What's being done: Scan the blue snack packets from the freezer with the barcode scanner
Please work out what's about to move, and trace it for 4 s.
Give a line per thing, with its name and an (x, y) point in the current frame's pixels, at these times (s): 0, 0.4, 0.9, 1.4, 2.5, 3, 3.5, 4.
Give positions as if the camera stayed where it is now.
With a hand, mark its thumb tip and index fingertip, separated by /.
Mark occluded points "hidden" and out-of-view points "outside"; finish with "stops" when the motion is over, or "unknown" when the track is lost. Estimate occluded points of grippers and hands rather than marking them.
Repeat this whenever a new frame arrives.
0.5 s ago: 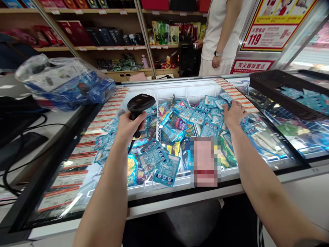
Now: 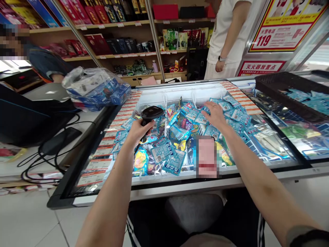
black barcode scanner: (152, 113) (145, 117) (148, 122) (160, 118) (172, 114) (173, 115) (175, 115) (167, 110)
blue snack packet: hidden hidden hidden (185, 121) (200, 110) (198, 107) (198, 107) (219, 103)
blue snack packet: (174, 162) (174, 162) (173, 146) (184, 134) (184, 127) stops
blue snack packet: (162, 151) (162, 151) (165, 141) (177, 127) hidden hidden hidden (180, 121)
left hand: (155, 123)/(152, 126) (151, 127)/(147, 129) (152, 133)/(149, 136) (163, 128)/(158, 131) (173, 124)/(169, 124) (174, 124)/(169, 128) (175, 125)/(169, 129) (169, 120)/(165, 122)
right hand: (203, 111)/(203, 104) (179, 151)/(169, 135) (175, 155)/(164, 141) (183, 129)/(177, 122) (206, 109)/(207, 106) (203, 109)/(205, 104) (204, 110)/(206, 104) (225, 103)/(229, 100)

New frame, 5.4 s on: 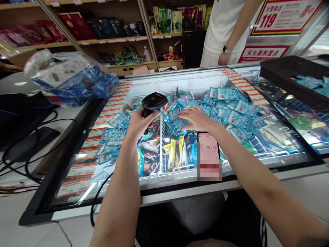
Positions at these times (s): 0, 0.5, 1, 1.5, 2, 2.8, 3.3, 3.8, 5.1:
black barcode scanner: (154, 102) (155, 102) (157, 104) (160, 106) (163, 108) (167, 110) (162, 107) (160, 104) (153, 101)
blue snack packet: (180, 123) (190, 112) (194, 105) (192, 103) (195, 104) (196, 103) (214, 95) (235, 97) (231, 96)
left hand: (157, 114)/(153, 116) (158, 114)/(155, 116) (160, 115)/(156, 118) (164, 118)/(159, 120) (166, 121)/(162, 123) (167, 123)/(161, 127) (166, 119)/(161, 121) (163, 116)/(158, 121) (157, 113)/(153, 115)
right hand: (182, 130)/(176, 119) (190, 112)/(195, 108) (196, 105)/(200, 104) (196, 105)/(198, 99) (200, 101)/(199, 104) (202, 100)/(201, 103) (224, 94)/(224, 91) (240, 93)/(247, 91) (174, 118)/(173, 110)

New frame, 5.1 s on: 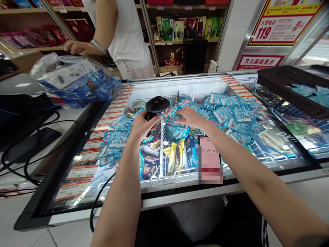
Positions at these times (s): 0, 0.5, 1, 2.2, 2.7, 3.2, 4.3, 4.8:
black barcode scanner: (157, 105) (161, 106) (167, 110) (172, 114) (165, 109) (147, 102) (132, 101) (119, 105)
blue snack packet: (178, 118) (200, 110) (204, 107) (202, 107) (211, 103) (227, 104) (224, 106) (222, 108)
left hand: (161, 117)/(157, 118) (164, 118)/(160, 119) (170, 123)/(165, 124) (173, 127)/(165, 131) (168, 121)/(163, 124) (154, 113)/(151, 114) (142, 112)/(139, 115) (131, 114)/(128, 119)
right hand: (176, 122)/(176, 114) (199, 109)/(202, 108) (208, 105)/(210, 105) (207, 105)/(211, 106) (216, 101)/(219, 100) (237, 101)/(239, 98) (223, 104)/(222, 103) (177, 110)/(175, 105)

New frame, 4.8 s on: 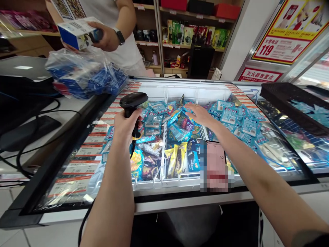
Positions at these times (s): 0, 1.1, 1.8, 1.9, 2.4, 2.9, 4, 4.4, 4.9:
black barcode scanner: (133, 101) (142, 103) (161, 108) (161, 108) (163, 109) (164, 109) (179, 121) (177, 119) (174, 115)
blue snack packet: hidden (169, 109) (185, 113) (186, 113) (190, 116) (197, 111) (211, 114) (212, 113) (238, 106)
blue snack packet: (154, 121) (167, 124) (190, 131) stops
blue snack packet: (152, 130) (164, 134) (176, 139) stops
left hand: (143, 111)/(139, 115) (149, 114)/(145, 117) (164, 121)/(159, 123) (165, 121)/(160, 123) (166, 122)/(161, 124) (168, 122)/(162, 124) (177, 134)/(168, 137) (177, 131)/(170, 133) (174, 127)/(167, 131)
right hand: (187, 113)/(184, 107) (164, 127)/(164, 114) (182, 120)/(191, 114) (184, 121)/(192, 114) (188, 124)/(192, 115) (197, 115)/(200, 105) (215, 111)/(218, 109) (217, 111)/(221, 107) (236, 108)/(246, 105)

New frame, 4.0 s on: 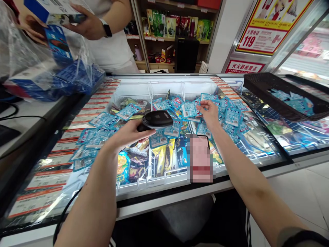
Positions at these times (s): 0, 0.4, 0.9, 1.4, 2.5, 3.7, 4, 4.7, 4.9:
black barcode scanner: (157, 119) (155, 117) (152, 113) (147, 109) (154, 110) (167, 118) stops
blue snack packet: (191, 109) (193, 108) (219, 99) (223, 100) (226, 101) stops
blue snack packet: (173, 129) (173, 129) (173, 129) (173, 129) (181, 114) (189, 106) stops
left hand: (155, 133)/(147, 137) (155, 130)/(148, 133) (152, 126)/(146, 130) (150, 123)/(145, 126) (156, 123)/(151, 124) (167, 131)/(160, 132) stops
right hand: (196, 106)/(200, 104) (199, 105)/(203, 102) (217, 101)/(227, 97) (220, 102)/(227, 96) (185, 111)/(189, 109) (195, 105)/(199, 105) stops

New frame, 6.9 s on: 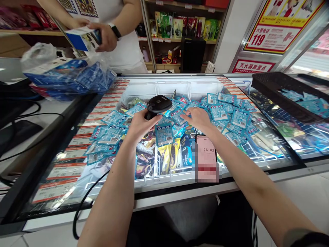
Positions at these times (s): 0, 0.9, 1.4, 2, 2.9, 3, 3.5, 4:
black barcode scanner: (159, 105) (168, 112) (169, 113) (169, 113) (162, 107) (162, 106) (155, 104) (150, 103)
blue snack packet: (179, 117) (195, 107) (197, 106) (197, 105) (230, 99) stops
left hand: (163, 117)/(157, 118) (169, 125)/(163, 127) (169, 127)/(161, 131) (169, 126)/(161, 131) (164, 120)/(159, 123) (164, 120)/(159, 123) (157, 117)/(154, 119) (156, 114)/(151, 119)
right hand: (181, 117)/(186, 116) (195, 109)/(201, 108) (198, 109)/(202, 108) (198, 106)/(203, 107) (230, 97)/(235, 98) (230, 97)/(233, 99) (202, 106)/(198, 102) (177, 111)/(175, 109)

